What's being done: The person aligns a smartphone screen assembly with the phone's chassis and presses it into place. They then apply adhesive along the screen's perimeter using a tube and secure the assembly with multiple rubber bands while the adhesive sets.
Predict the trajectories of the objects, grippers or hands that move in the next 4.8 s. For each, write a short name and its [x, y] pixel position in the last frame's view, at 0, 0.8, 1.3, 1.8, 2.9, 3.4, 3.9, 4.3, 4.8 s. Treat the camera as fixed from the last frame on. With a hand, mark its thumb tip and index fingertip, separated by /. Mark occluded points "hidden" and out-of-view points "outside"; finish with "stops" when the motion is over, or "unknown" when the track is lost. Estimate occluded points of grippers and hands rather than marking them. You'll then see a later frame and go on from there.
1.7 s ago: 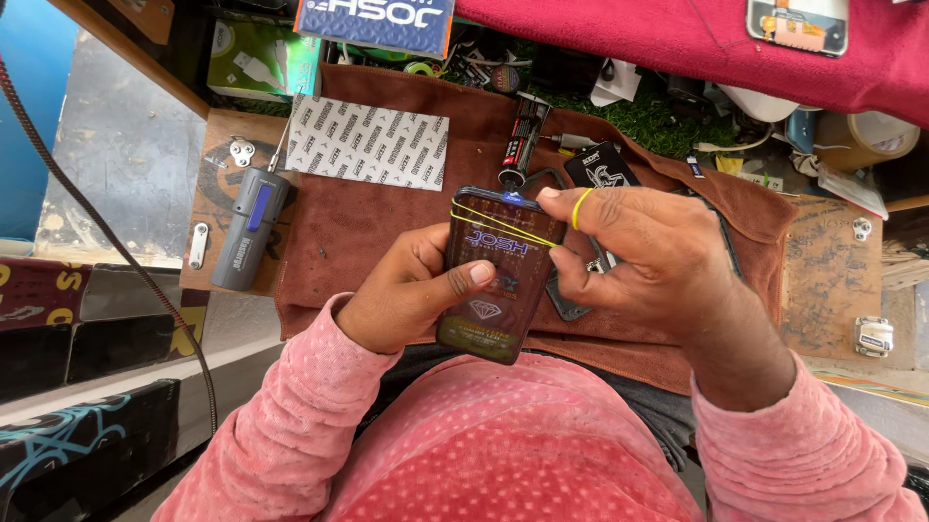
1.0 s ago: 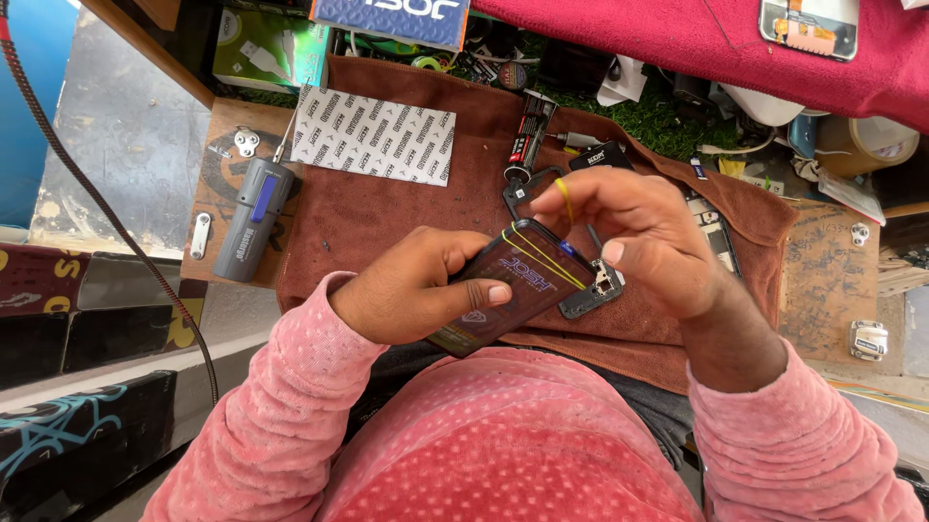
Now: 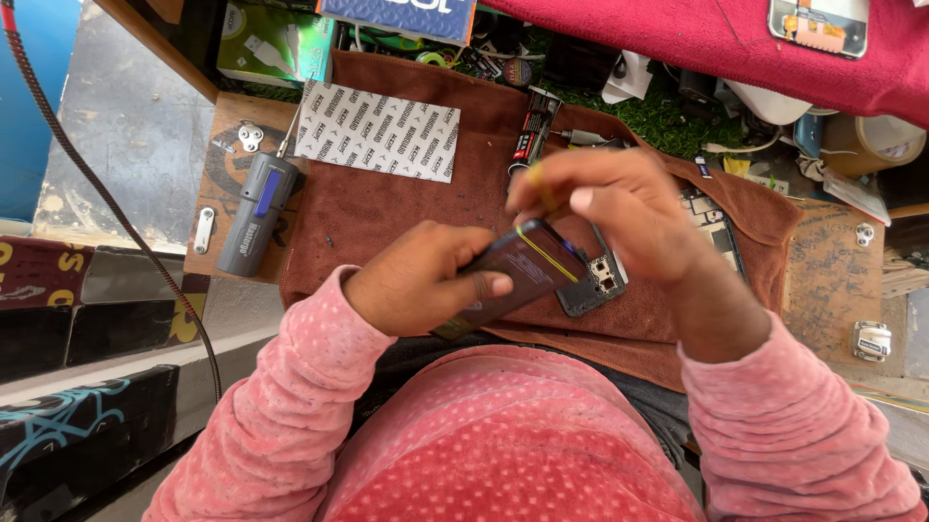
smartphone with new screen: [515, 278] [500, 213] [532, 258] [508, 297] [372, 208] [357, 214] [391, 200] stops
yellow rubber band: [539, 181] [573, 162] [610, 230] [501, 289] [383, 168] [370, 181] [388, 174] stops
left hand: [506, 288]/[490, 279] [480, 208]/[496, 184] [501, 259]/[522, 228] [485, 313]/[491, 306] [386, 197]/[390, 163] [372, 210]/[342, 194] [410, 60]/[397, 49] [394, 73]/[388, 68] [388, 87]/[389, 88]
right hand: [567, 199]/[542, 190] [904, 167]/[766, 115] [789, 341]/[633, 191] [545, 370]/[488, 321] [439, 61]/[432, 36] [460, 58]/[462, 46] [459, 233]/[456, 214] [525, 266]/[527, 245] [587, 296]/[590, 271]

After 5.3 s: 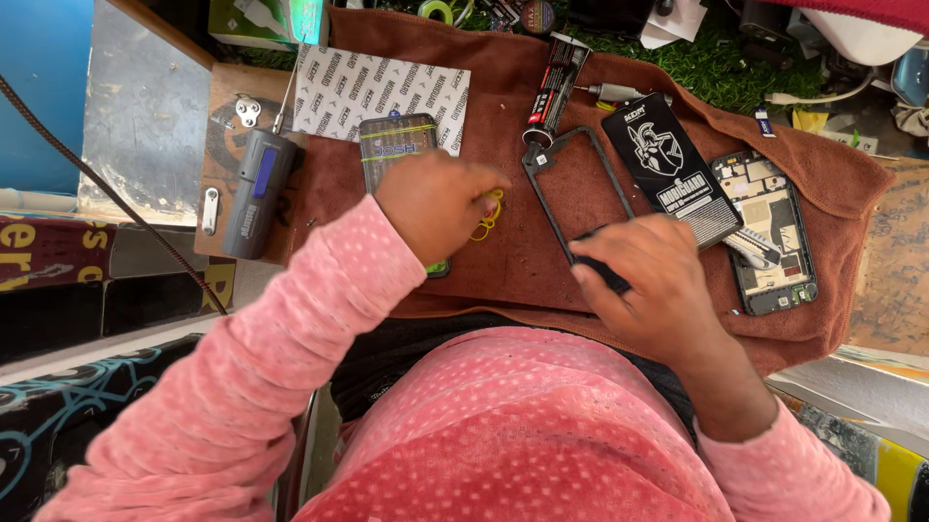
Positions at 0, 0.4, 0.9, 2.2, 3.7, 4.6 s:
smartphone with new screen: [402, 162] [402, 162] [402, 162] [402, 162] [399, 199] [393, 199]
yellow rubber band: hidden [489, 207] [500, 209] [548, 332] [651, 65] [521, 170]
red rubber band: [481, 222] [479, 219] [476, 216] hidden [593, 116] hidden
left hand: [485, 193]/[498, 185] [474, 198]/[486, 183] [474, 225]/[486, 204] [538, 300]/[523, 297] [394, 211]/[334, 158] [406, 217]/[367, 163]
right hand: [577, 268]/[579, 250] [515, 229]/[518, 211] [505, 224]/[507, 215] [590, 389]/[562, 370] [609, 128]/[608, 104] [502, 213]/[496, 193]

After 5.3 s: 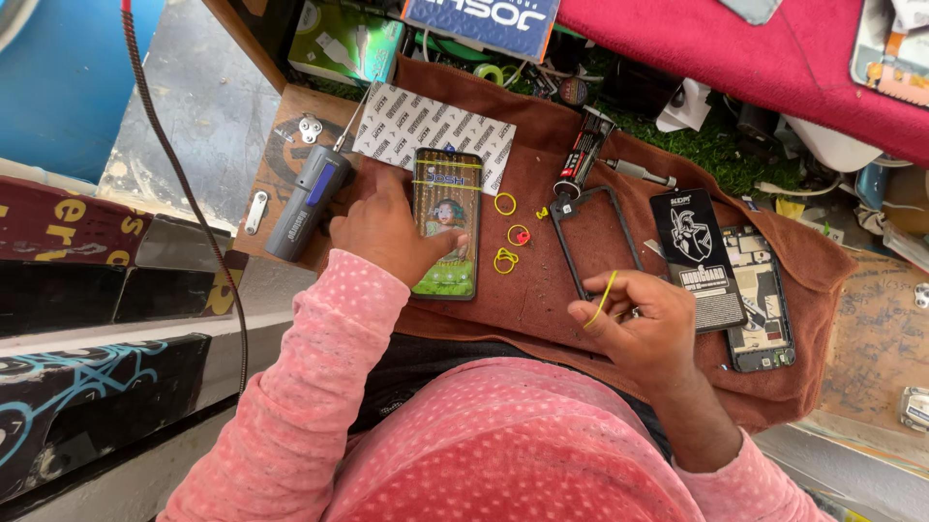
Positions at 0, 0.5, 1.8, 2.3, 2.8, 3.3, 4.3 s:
smartphone with new screen: [447, 225] [539, 269] [529, 239] [546, 269] [546, 270] [542, 270] [527, 254]
yellow rubber band: [449, 186] hidden [561, 202] [579, 224] [567, 226] [583, 234] [560, 209]
yellow rubber band: [602, 297] [571, 253] [609, 258] [613, 275] [607, 270] [603, 276] [532, 239]
left hand: [456, 240]/[404, 198] [494, 282]/[512, 268] [507, 251]/[484, 227] [524, 277]/[517, 234] [531, 277]/[535, 253] [544, 303]/[549, 259] [512, 270]/[494, 237]
right hand: [571, 309]/[593, 283] [540, 338]/[560, 219] [669, 252]/[596, 171] [670, 261]/[589, 186] [652, 248]/[582, 175] [614, 284]/[577, 176] [593, 270]/[584, 252]

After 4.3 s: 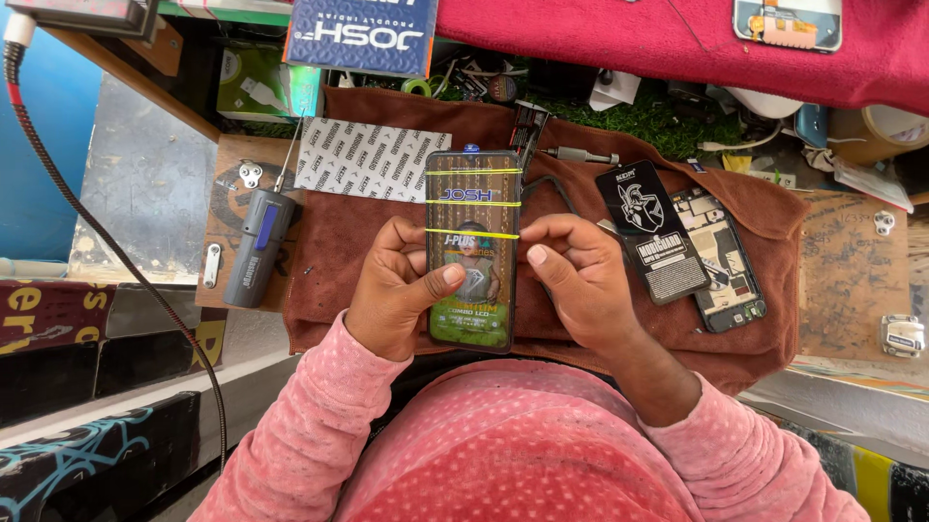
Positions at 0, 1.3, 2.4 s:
smartphone with new screen: [472, 249] [503, 237] [448, 207]
yellow rubber band: [473, 203] [501, 199] [412, 164]
yellow rubber band: [473, 233] [501, 226] [431, 190]
left hand: [457, 269]/[436, 239] [406, 231]/[368, 185] [441, 233]/[454, 204]
right hand: [539, 252]/[528, 236] [523, 260]/[535, 203] [480, 281]/[485, 252]

